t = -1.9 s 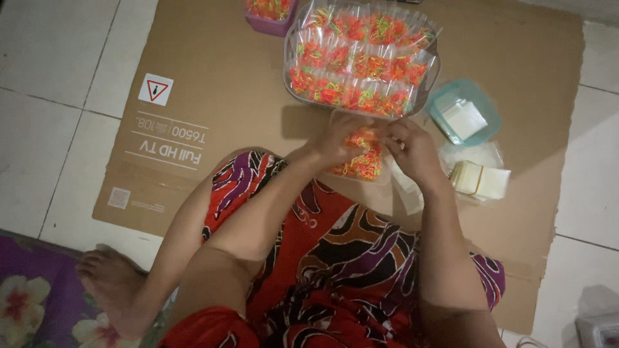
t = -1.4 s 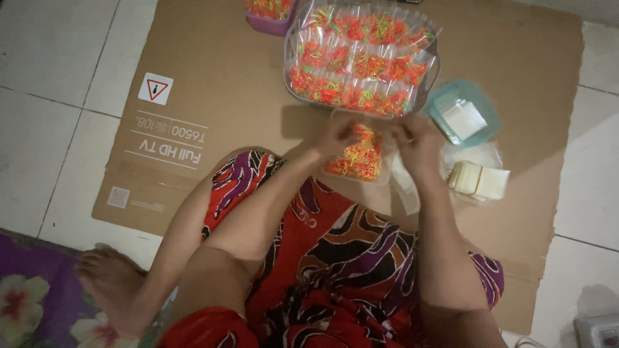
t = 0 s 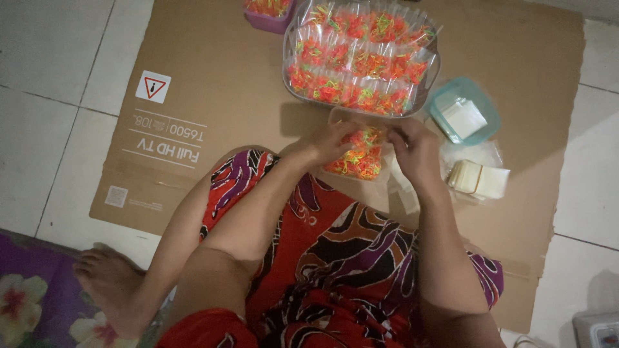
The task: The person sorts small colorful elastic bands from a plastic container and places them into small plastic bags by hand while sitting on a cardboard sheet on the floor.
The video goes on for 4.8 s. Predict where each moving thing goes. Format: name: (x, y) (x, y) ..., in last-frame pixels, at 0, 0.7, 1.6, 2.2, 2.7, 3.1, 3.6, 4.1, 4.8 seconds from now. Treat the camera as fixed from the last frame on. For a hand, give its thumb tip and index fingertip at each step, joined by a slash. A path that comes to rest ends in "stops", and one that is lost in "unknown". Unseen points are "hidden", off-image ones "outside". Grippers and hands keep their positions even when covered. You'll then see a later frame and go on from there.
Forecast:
small clear plastic bag: (368, 136) (366, 137) (356, 128) (369, 135) (369, 136) (366, 133) (356, 123) (369, 138) (367, 138)
left hand: (358, 148)/(361, 130) (371, 150)/(368, 133) (358, 136)/(359, 118) (359, 152)/(361, 139) (360, 152)/(358, 140) (360, 149)/(362, 136) (358, 129)/(354, 110) (362, 149)/(364, 136) (365, 150)/(363, 136)
right hand: (390, 134)/(387, 126) (388, 141)/(378, 135) (381, 151)/(375, 140) (389, 134)/(382, 125) (391, 135)/(385, 122) (399, 128)/(399, 119) (363, 165)/(360, 163) (385, 131)/(388, 128) (381, 149)/(375, 137)

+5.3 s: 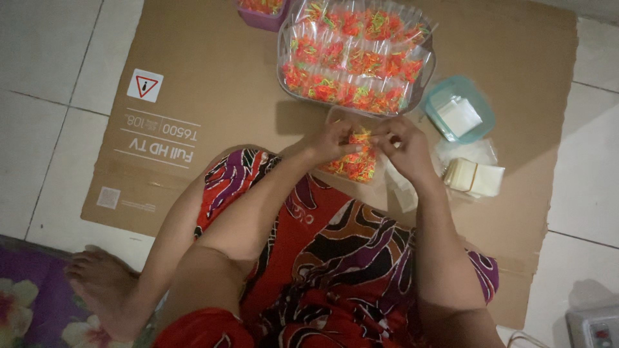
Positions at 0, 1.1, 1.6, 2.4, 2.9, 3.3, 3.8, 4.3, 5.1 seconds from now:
small clear plastic bag: (362, 136) (366, 128) (369, 124) (367, 122) (370, 123) (368, 128) (367, 130) (363, 132) (317, 11)
left hand: (364, 148)/(360, 134) (374, 144)/(369, 114) (362, 133)/(361, 113) (366, 131)/(363, 119) (374, 139)/(373, 110) (375, 143)/(382, 116) (385, 136)/(388, 125) (362, 129)/(361, 120) outside
right hand: (373, 138)/(372, 131) (373, 124)/(378, 105) (358, 132)/(364, 116) (365, 133)/(374, 117) (368, 130)/(376, 115) (373, 128)/(377, 110) (380, 127)/(384, 117) (382, 130)/(384, 124) (386, 137)/(382, 135)

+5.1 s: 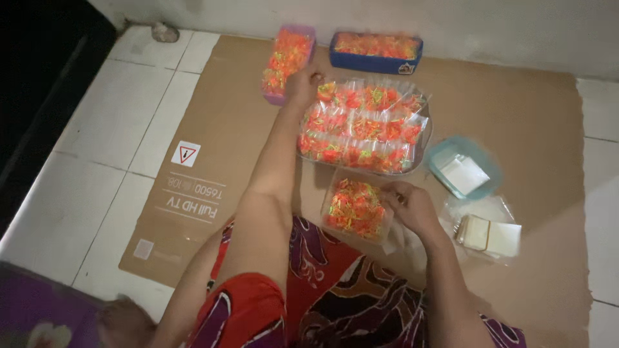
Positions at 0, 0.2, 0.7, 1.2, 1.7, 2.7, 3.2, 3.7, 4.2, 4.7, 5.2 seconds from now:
small clear plastic bag: hidden hidden hidden (406, 223) (409, 224) (359, 194) (365, 184) (369, 204) (364, 201) stops
left hand: (318, 76)/(322, 76) (318, 77)/(318, 79) (314, 88)/(316, 85) (345, 201)/(349, 196) (339, 205)/(344, 200) (364, 200)/(362, 187) (354, 181)/(349, 169) (367, 216)/(368, 192) (367, 211)/(366, 201) (362, 205)/(361, 200) (361, 203)/(361, 203)
right hand: (383, 193)/(381, 191) (383, 193)/(382, 187) (439, 178)/(437, 174) (406, 235)/(415, 228) (419, 232)/(422, 229) (370, 196)/(373, 196) (373, 192)/(375, 195) (371, 199)/(376, 201) (366, 205)/(370, 208) (362, 209)/(360, 206) (364, 213)/(363, 213)

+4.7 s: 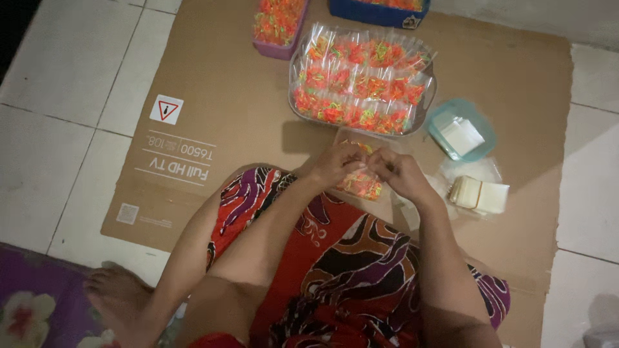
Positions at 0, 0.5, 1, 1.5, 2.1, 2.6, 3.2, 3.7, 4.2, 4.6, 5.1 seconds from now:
small clear plastic bag: (366, 162) (365, 164) (363, 153) (347, 149) (365, 159) (367, 158) (357, 154) (353, 154) (364, 159) (364, 153) (368, 157)
left hand: (365, 165)/(363, 161) (365, 163)/(365, 163) (353, 150)/(356, 151) (345, 142)/(347, 138) (358, 163)/(358, 157) (357, 168)/(358, 160) (355, 160)/(355, 158) (352, 149)/(356, 146) (360, 168)/(361, 158) (366, 157)/(367, 140) (372, 165)/(370, 136)
right hand: (367, 169)/(366, 166) (369, 173)/(368, 173) (379, 153)/(381, 145) (359, 173)/(352, 160) (380, 156)/(374, 146) (377, 157)/(370, 153) (373, 171)/(373, 165) (378, 164)/(374, 162) (375, 159)/(368, 150) (372, 160)/(374, 156) (363, 165)/(365, 147)

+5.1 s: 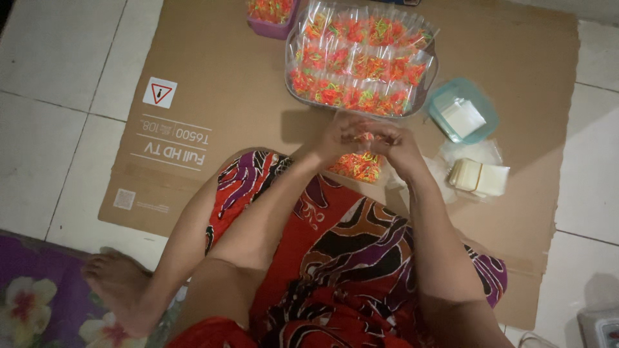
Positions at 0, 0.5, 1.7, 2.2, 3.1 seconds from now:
small clear plastic bag: (365, 138) (364, 133) (365, 135) (366, 135) (342, 127)
left hand: (369, 147)/(367, 116) (372, 137)/(371, 112) (366, 138)/(368, 114) (368, 140)/(367, 131) (349, 135)/(350, 117)
right hand: (359, 146)/(361, 127) (361, 145)/(365, 126) (363, 145)/(363, 124) (378, 135)/(376, 131) (361, 157)/(354, 153)

